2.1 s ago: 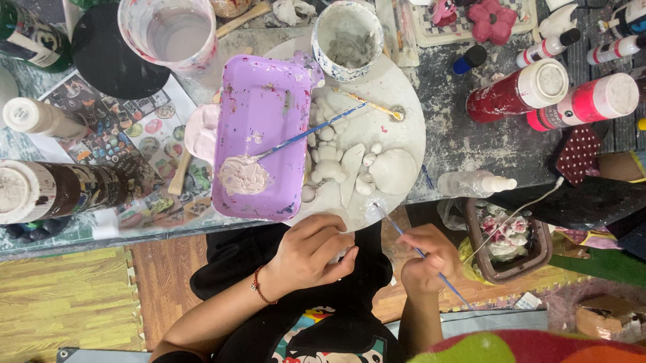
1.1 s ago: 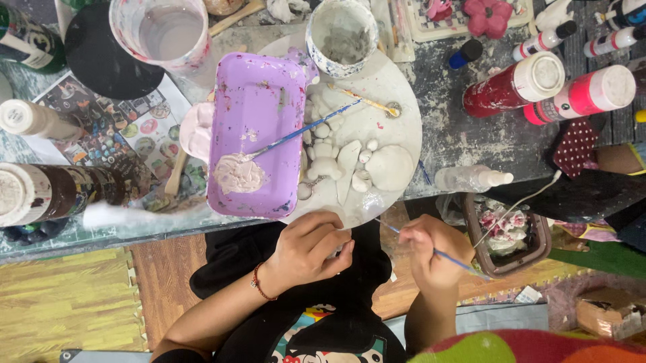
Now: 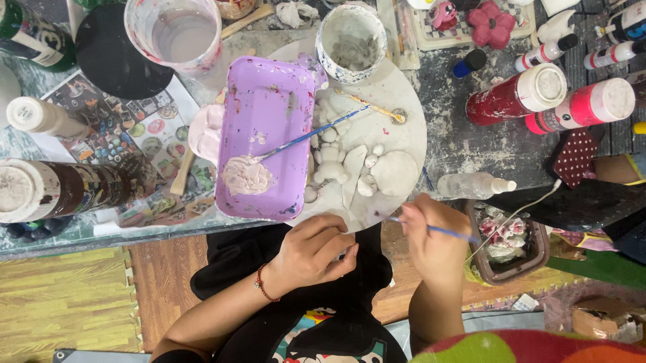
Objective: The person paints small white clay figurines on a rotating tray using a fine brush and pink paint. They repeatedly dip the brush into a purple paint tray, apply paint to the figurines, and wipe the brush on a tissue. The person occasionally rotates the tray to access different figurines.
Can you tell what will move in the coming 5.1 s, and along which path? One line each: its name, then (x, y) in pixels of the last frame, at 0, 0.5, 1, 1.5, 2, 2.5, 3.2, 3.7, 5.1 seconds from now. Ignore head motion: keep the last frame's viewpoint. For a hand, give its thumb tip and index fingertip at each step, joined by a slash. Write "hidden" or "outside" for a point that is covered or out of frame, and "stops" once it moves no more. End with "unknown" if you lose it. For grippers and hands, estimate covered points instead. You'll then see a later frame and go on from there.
fine blue paintbrush: (430, 228) (428, 233) (425, 212) (419, 222) (426, 222) (423, 229) (429, 230) (427, 237) (428, 230)
right hand: (409, 199)/(408, 217) (396, 210)/(413, 219) (401, 186)/(410, 207) (392, 194)/(408, 208) (403, 193)/(407, 201) (395, 204)/(405, 212) (409, 210)/(411, 213) (410, 212)/(408, 224) (407, 200)/(413, 210)

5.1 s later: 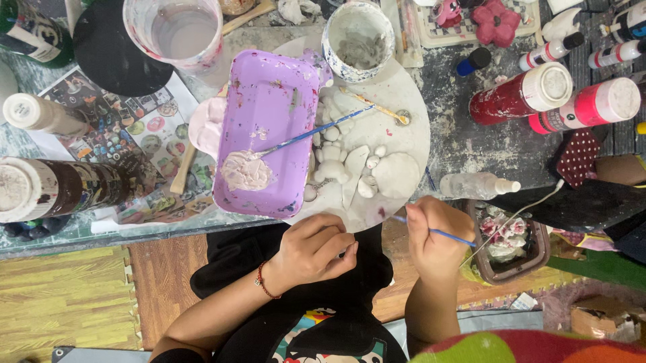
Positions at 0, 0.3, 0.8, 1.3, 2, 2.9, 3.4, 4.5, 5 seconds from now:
left hand: (354, 241)/(350, 240) (354, 240)/(350, 240) (353, 240)/(349, 240) (353, 239)/(348, 240) (354, 241)/(349, 240) (352, 239)/(348, 238) (353, 240)/(348, 239) (352, 240)/(348, 238) (329, 265)/(342, 251)
right hand: (409, 199)/(415, 210) (410, 207)/(414, 215) (399, 207)/(407, 216) (408, 204)/(411, 218) (397, 206)/(407, 217) (404, 210)/(410, 220) (408, 206)/(412, 221) stops

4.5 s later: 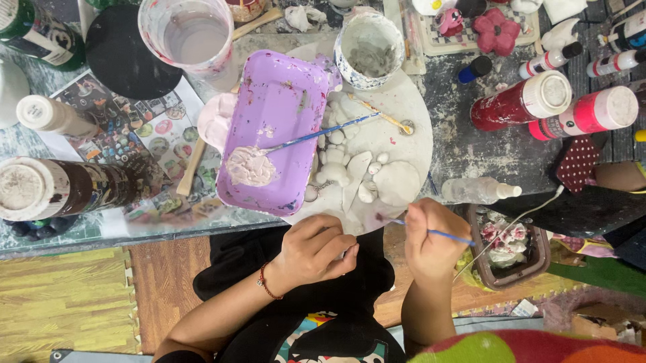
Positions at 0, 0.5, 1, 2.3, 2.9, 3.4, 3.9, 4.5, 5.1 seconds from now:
fine blue paintbrush: (429, 231) (427, 233) (428, 230) (422, 256) (423, 266) (428, 271) (434, 265) (433, 258) (437, 237)
crumpled white tissue: hidden (332, 279) (345, 294) (330, 266) (333, 272) (337, 272) (339, 271) (345, 270) (348, 244)
round white rotating tray: (345, 138) (345, 138) (345, 138) (345, 138) (345, 138) (345, 138) (345, 138) (343, 136) (347, 115)
left hand: (355, 242)/(351, 240) (332, 266)/(345, 253) (343, 288)/(357, 278) (339, 256)/(329, 253) (350, 262)/(337, 251) (352, 259)/(338, 251) (353, 258)/(338, 249) (352, 260)/(342, 256) (356, 235)/(343, 232)
right hand: (410, 203)/(411, 214) (408, 205)/(409, 211) (409, 203)/(408, 211) (421, 251)/(408, 240) (426, 260)/(422, 253) (421, 273)/(422, 255) (437, 262)/(428, 252) (436, 250)/(433, 245) (436, 227)/(434, 223)

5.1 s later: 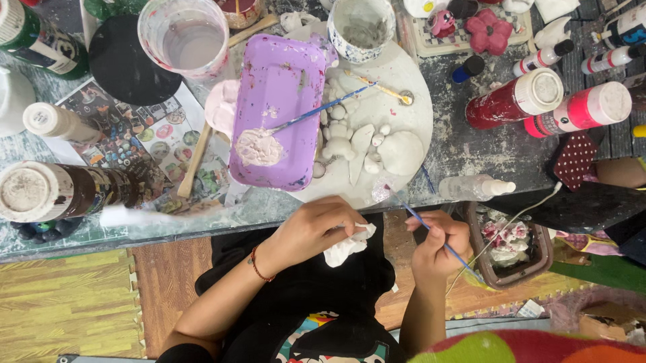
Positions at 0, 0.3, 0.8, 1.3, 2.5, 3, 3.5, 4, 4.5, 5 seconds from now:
fine blue paintbrush: (437, 237) (431, 228) (430, 223) (433, 218) (433, 219) (435, 222) (440, 224) (429, 228) (425, 225) (415, 232)
crumpled white tissue: (348, 244) (349, 238) (350, 232) (353, 242) (166, 88) (153, 96) (151, 123) (349, 229) (349, 201) (342, 202)
round white rotating tray: (346, 119) (342, 109) (342, 109) (342, 109) (342, 109) (342, 109) (342, 109) (342, 109) (342, 109) (340, 103)
clear plastic water cup: (187, 39) (187, 39) (187, 39) (187, 39) (174, 27) (169, 40) (153, 42) stops
left hand: (356, 235)/(343, 233) (360, 229)/(343, 226) (361, 224)/(347, 219) (360, 231)/(350, 230) (132, 33)/(153, 35) (125, 42)/(142, 39) (97, 51)/(82, 38) (347, 203)/(353, 190) (360, 189)/(357, 162) (355, 193)/(341, 180)
right hand: (435, 227)/(433, 223) (434, 220)/(429, 216) (431, 213)/(427, 210) (437, 210)/(433, 209) (436, 209)/(432, 209) (437, 209)/(433, 210) (445, 212)/(439, 212) (427, 209)/(424, 211) (423, 213)/(421, 215) (408, 220)/(410, 217)

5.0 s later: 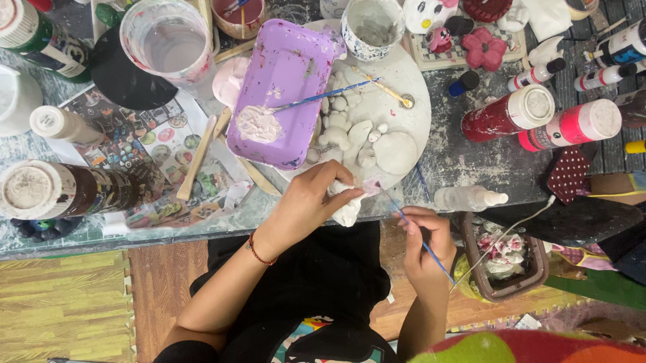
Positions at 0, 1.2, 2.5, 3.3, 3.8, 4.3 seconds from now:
fine blue paintbrush: (417, 235) (412, 237) (423, 188) (420, 183) (422, 183) (436, 239)
crumpled white tissue: (345, 204) (341, 199) (325, 185) (354, 181) (375, 242) (358, 238)
left hand: (358, 195)/(345, 182) (337, 194)/(332, 186) (337, 209)/(341, 185) (360, 214)/(373, 188) (368, 244)/(383, 228) (348, 230)/(363, 209)
right hand: (409, 223)/(412, 220) (409, 225)/(406, 225) (409, 189)/(413, 190) (403, 181)/(409, 188) (411, 182)/(413, 186) (415, 224)/(429, 229)

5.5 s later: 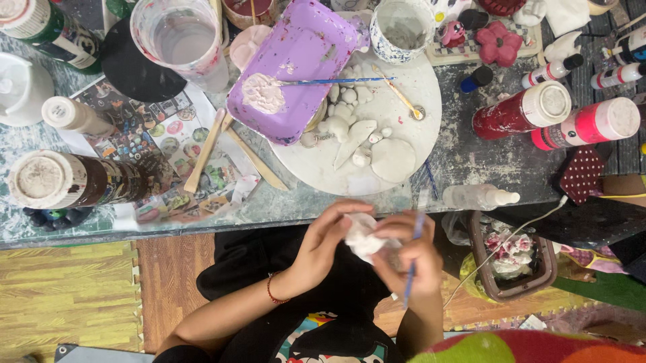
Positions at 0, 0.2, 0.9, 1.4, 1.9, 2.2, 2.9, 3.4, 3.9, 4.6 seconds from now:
fine blue paintbrush: (415, 250) (425, 241) (412, 233) (426, 250) (437, 264) (447, 267) (447, 248) (497, 259) (433, 245) (507, 270)
crumpled white tissue: (365, 236) (365, 240) (333, 224) (354, 247) (357, 256) (366, 260) (370, 245) (369, 245) (373, 255) (369, 237)
left hand: (352, 228)/(369, 211) (364, 246)/(368, 225) (341, 226)/(331, 215) (352, 229)/(367, 231) (339, 224)/(362, 232) (364, 253)/(371, 249) (367, 250)/(366, 239) (370, 251)/(369, 242) (362, 228)/(376, 219) (361, 219)/(379, 221)
right hand: (368, 250)/(402, 257) (381, 239)/(413, 248) (411, 233)/(413, 229) (421, 244)/(428, 242) (425, 255)/(440, 250) (424, 262)/(440, 256) (439, 245)/(442, 242) (490, 256)/(482, 252) (417, 241)/(415, 234) (465, 229)/(477, 242)

